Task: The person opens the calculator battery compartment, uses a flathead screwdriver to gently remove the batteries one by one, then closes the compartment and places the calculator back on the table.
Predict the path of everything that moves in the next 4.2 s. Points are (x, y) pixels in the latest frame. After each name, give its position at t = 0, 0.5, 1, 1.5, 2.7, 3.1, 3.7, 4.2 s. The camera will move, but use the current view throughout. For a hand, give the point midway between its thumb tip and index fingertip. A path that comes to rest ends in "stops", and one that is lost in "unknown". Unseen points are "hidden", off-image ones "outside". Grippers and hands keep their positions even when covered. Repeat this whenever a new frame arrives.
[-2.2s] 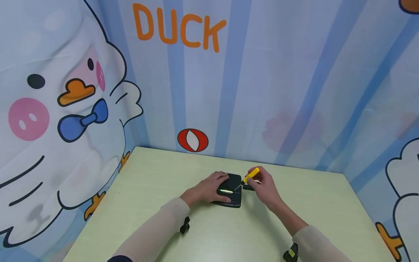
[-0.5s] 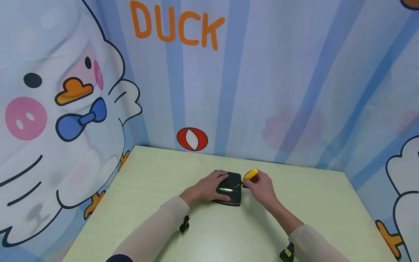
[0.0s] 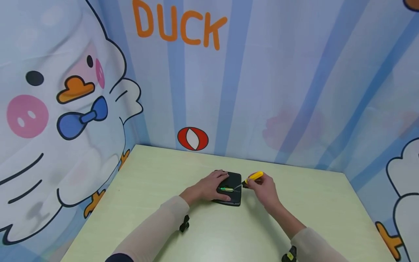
yellow-handled screwdriver: (249, 180) (243, 179) (251, 181) (252, 182) (252, 185) (252, 186) (251, 191) (250, 194)
right hand: (245, 175) (238, 176) (246, 175) (248, 175) (248, 180) (250, 183) (250, 189) (249, 192)

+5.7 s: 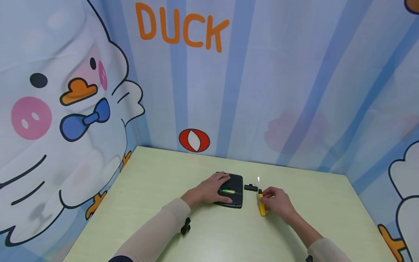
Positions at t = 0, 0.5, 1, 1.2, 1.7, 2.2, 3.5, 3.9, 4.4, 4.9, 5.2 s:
right hand: (257, 193) (261, 193) (262, 193) (262, 194) (262, 195) (263, 193) (245, 187) (239, 185) (232, 186) stops

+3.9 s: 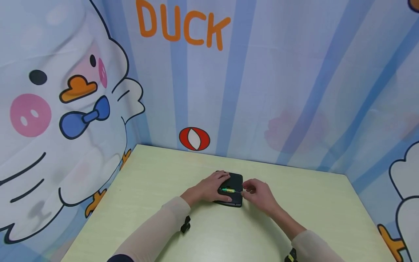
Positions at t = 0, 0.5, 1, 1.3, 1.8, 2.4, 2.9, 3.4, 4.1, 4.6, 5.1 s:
green battery: (228, 190) (228, 190) (228, 190) (228, 190) (228, 190) (230, 188) (234, 185) (237, 187) (241, 190) (244, 192) (246, 193)
right hand: (239, 184) (232, 186) (231, 187) (231, 188) (231, 187) (230, 183) (232, 178) (234, 178) (237, 179) (240, 180) (242, 182)

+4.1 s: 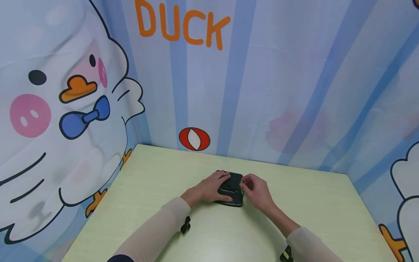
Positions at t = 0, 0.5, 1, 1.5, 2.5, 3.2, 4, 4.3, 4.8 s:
green battery: (242, 189) (244, 191) (246, 193) (248, 196) stops
right hand: (238, 178) (240, 180) (242, 181) (243, 184) (244, 186) (244, 187) (244, 187) (245, 188) (247, 185)

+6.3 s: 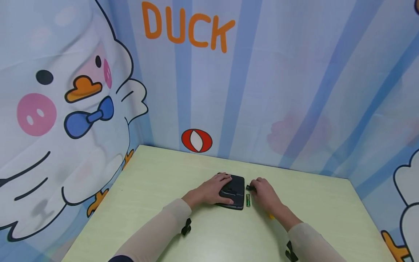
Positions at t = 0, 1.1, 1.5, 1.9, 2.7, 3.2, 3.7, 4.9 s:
black battery cover: (251, 188) (244, 187) (236, 188) (230, 189) (227, 191) stops
right hand: (248, 185) (237, 183) (232, 184) (228, 186) (226, 187) (225, 187) (225, 188) (228, 190)

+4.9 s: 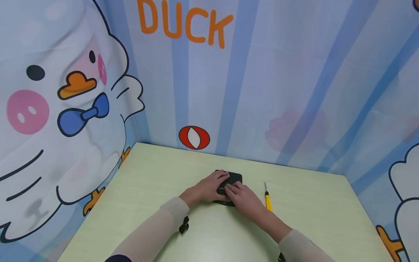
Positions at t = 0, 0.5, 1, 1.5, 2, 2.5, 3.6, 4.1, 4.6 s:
black calculator: (228, 188) (228, 188) (228, 188) (228, 188) (227, 188) (227, 188) (226, 182) (226, 177) (225, 172)
black battery cover: (226, 189) (225, 189) (226, 189) (226, 189) (226, 188) (226, 189) (225, 183) (225, 180) (225, 176)
left hand: (228, 183) (228, 182) (219, 168) (213, 173) (213, 182) (214, 181) (213, 175) (213, 171) (212, 167)
right hand: (226, 188) (227, 184) (235, 177) (240, 179) (239, 181) (239, 182) (239, 178) (238, 175) (238, 172)

